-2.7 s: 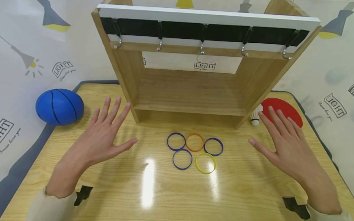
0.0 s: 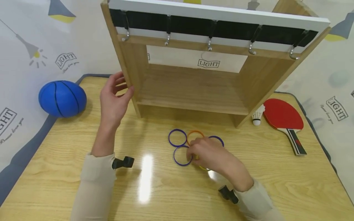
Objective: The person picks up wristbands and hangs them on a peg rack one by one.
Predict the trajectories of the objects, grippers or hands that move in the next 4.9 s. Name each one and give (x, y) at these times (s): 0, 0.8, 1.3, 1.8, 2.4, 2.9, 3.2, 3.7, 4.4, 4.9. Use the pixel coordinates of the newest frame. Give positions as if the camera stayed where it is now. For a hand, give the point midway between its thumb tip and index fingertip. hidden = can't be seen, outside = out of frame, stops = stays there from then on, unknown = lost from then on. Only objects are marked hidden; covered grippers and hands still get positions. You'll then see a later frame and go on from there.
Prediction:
blue wristband: (183, 156) (181, 155) (180, 152) (180, 150) (162, 129) (131, 59) (127, 50) (130, 53) stops
right hand: (191, 160) (190, 157) (185, 150) (185, 147) (172, 127) (152, 64) (147, 54) (147, 56) (196, 110) (202, 134)

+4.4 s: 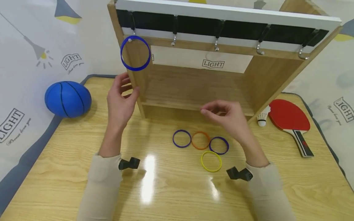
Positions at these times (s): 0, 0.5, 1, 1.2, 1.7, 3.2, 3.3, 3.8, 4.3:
orange wristband: (201, 141) (201, 141) (201, 140) (201, 140) (199, 139) (171, 53) (172, 54) stops
right hand: (201, 111) (207, 135) (206, 136) (205, 134) (201, 133) (188, 59) (188, 59) (198, 73) (188, 114)

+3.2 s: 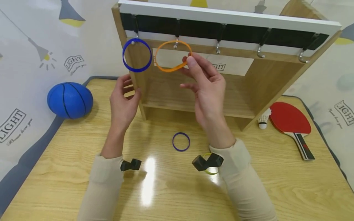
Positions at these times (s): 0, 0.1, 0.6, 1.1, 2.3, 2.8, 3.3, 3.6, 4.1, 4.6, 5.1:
blue wristband: (181, 142) (181, 142) (181, 142) (181, 142) (181, 142) (181, 141) (180, 146) (180, 138) (182, 135) (182, 131) (193, 95)
right hand: (190, 61) (190, 62) (199, 75) (189, 116) (188, 137) (186, 133) (183, 142) (183, 135) (185, 131) (188, 127) (209, 95)

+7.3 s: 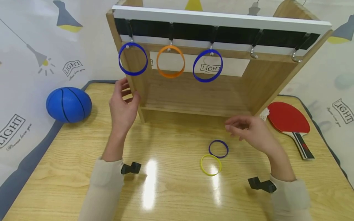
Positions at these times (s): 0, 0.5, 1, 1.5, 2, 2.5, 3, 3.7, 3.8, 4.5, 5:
blue wristband: (218, 149) (218, 149) (219, 149) (219, 149) (221, 146) (222, 144) (219, 130) (247, 66) (247, 66) (244, 68) (244, 68)
right hand: (224, 125) (229, 138) (225, 143) (224, 144) (222, 137) (223, 139) (228, 124) (261, 71) (260, 71) (243, 107) (220, 139)

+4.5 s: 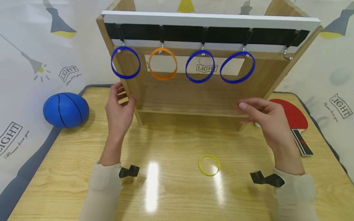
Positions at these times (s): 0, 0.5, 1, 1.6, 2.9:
yellow wristband: (209, 165) (209, 165) (209, 164) (215, 145) (245, 101)
right hand: (238, 106) (217, 139) (214, 155) (217, 140) (248, 108)

